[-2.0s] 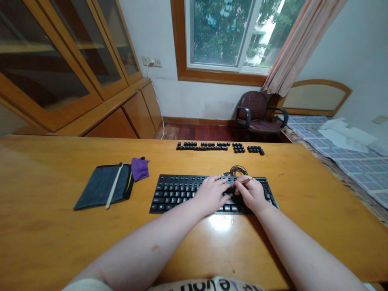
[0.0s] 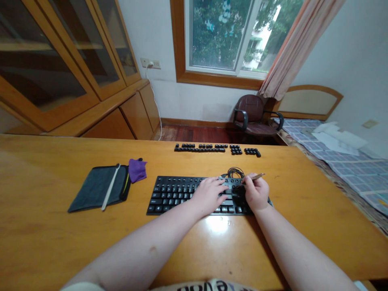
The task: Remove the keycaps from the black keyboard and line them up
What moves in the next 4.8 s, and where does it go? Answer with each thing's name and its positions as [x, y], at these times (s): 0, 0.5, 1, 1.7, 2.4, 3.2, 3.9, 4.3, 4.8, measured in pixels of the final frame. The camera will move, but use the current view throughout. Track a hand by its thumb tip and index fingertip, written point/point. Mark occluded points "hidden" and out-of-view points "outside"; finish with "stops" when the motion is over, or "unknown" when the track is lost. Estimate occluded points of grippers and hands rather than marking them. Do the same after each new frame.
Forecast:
metal keycap puller: [253, 179] [240, 182] [227, 186] [226, 151] [232, 145] [231, 172] [226, 181] [229, 181] [231, 185]
wide black keycap: hidden [225, 185] [221, 182] [222, 167] [223, 153] stops
left hand: [227, 197]/[230, 188] [223, 188]/[226, 183] [220, 186]/[222, 179] [221, 186]/[224, 181] [220, 186]/[224, 181] [212, 184]/[220, 177] [213, 184]/[221, 178] [223, 195]/[226, 185] [225, 195]/[226, 185]
right hand: [246, 177]/[244, 183] [234, 184]/[231, 180] [226, 187]/[221, 184] [226, 154]/[226, 153] [230, 146]/[228, 145] [227, 175]/[226, 180] [223, 185]/[222, 189] [220, 187]/[223, 188] [221, 188]/[222, 192]

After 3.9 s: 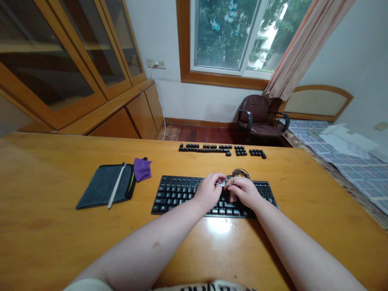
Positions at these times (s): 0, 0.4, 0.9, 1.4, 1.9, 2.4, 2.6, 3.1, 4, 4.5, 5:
metal keycap puller: [232, 183] [235, 183] [236, 186] [242, 182] [248, 177] [245, 177] [246, 177] [246, 178] [245, 183] [232, 184] [229, 149]
small black keycap: hidden hidden hidden hidden hidden hidden hidden [225, 185] [222, 177] [224, 179] [224, 169]
left hand: [218, 185]/[226, 179] [227, 196]/[231, 187] [230, 196]/[231, 186] [231, 198]/[230, 184] [228, 189]/[229, 183] [227, 190]/[230, 184] [227, 188]/[230, 182] [226, 188]/[229, 183] [222, 178]/[224, 176] [223, 176]/[222, 174] [218, 174]/[222, 175]

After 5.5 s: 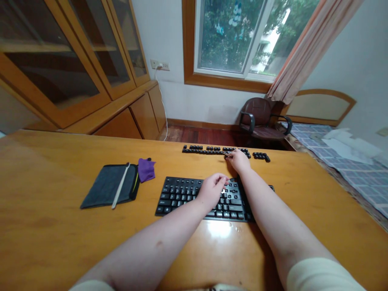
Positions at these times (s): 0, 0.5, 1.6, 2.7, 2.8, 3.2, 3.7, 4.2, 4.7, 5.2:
metal keycap puller: [228, 155] [229, 155] [236, 177] [251, 177] [253, 175] [250, 174] [248, 177] [249, 180] stops
left hand: [225, 179]/[229, 181] [225, 179]/[229, 181] [221, 176]/[225, 178] [227, 185]/[235, 184] [227, 184]/[234, 182] [230, 188]/[232, 181] [230, 187]/[232, 182] [227, 184]/[232, 180] [229, 187]/[233, 182] [228, 187]/[234, 184]
right hand: [227, 158]/[227, 157] [228, 156]/[229, 154] [226, 181]/[227, 184] [243, 175]/[238, 185] [249, 171]/[242, 181] [247, 170]/[242, 176] [241, 171]/[237, 180] [244, 174]/[237, 181] [243, 178]/[237, 182] [241, 181]/[236, 182]

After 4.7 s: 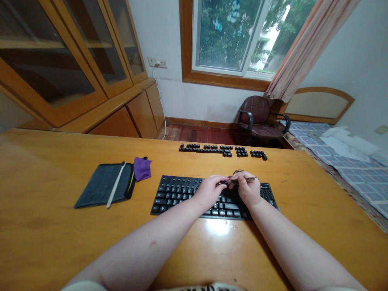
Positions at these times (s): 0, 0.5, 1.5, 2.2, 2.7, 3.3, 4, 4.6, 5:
metal keycap puller: [244, 179] [243, 179] [242, 175] [242, 178] [234, 178] [233, 179] [232, 179] [234, 179] [235, 177]
small black keycap: hidden hidden hidden [222, 182] [217, 174] [221, 174] [220, 174] [221, 174] [224, 171]
left hand: [225, 185]/[230, 181] [225, 186]/[230, 182] [226, 185]/[229, 180] [223, 183]/[229, 178] [218, 174]/[220, 172] [218, 176]/[218, 169] [215, 171]/[218, 171] [209, 168]/[213, 170] [214, 169]/[217, 171]
right hand: [239, 177]/[233, 181] [237, 179]/[232, 181] [240, 172]/[233, 178] [238, 173]/[232, 178] [240, 174]/[232, 176] [223, 179]/[221, 173] [223, 179]/[221, 172] [224, 178]/[223, 172] [227, 174]/[225, 169]

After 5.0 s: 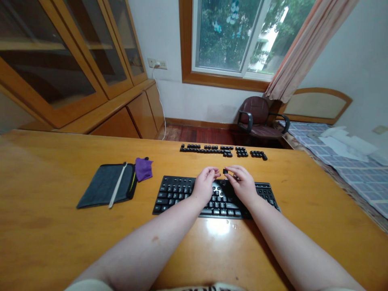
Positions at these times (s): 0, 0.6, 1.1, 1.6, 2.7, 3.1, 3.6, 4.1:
metal keycap puller: [236, 177] [227, 151] [224, 154] [225, 153] [228, 175] [228, 184] [231, 183] [244, 174]
small black keycap: [226, 171] [225, 154] [222, 156] stops
right hand: [228, 174]/[226, 169] [224, 152]/[223, 150] [222, 155]/[222, 155] [223, 154]/[223, 154] [219, 175]/[222, 183] [215, 190]/[219, 192] [223, 182]/[224, 193] [240, 172]/[234, 181]

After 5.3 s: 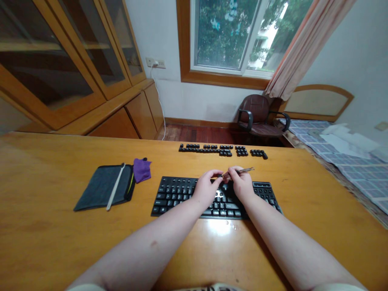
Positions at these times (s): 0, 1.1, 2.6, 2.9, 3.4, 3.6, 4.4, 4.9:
metal keycap puller: [240, 171] [241, 170] [240, 172] [244, 170] [231, 178] [231, 176] [239, 164] [222, 151]
small black keycap: hidden hidden [217, 179] [219, 174] [217, 172] [220, 172] [228, 159] hidden
left hand: [221, 178]/[223, 173] [224, 182]/[227, 174] [223, 179]/[226, 174] [219, 174]/[222, 171] [215, 169]/[215, 170] stops
right hand: [229, 168]/[227, 175] [231, 170]/[227, 176] [234, 170]/[227, 175] [236, 168]/[230, 175] [221, 177]/[220, 170] [221, 176]/[221, 173] [228, 161]/[227, 156] [218, 153]/[218, 151]

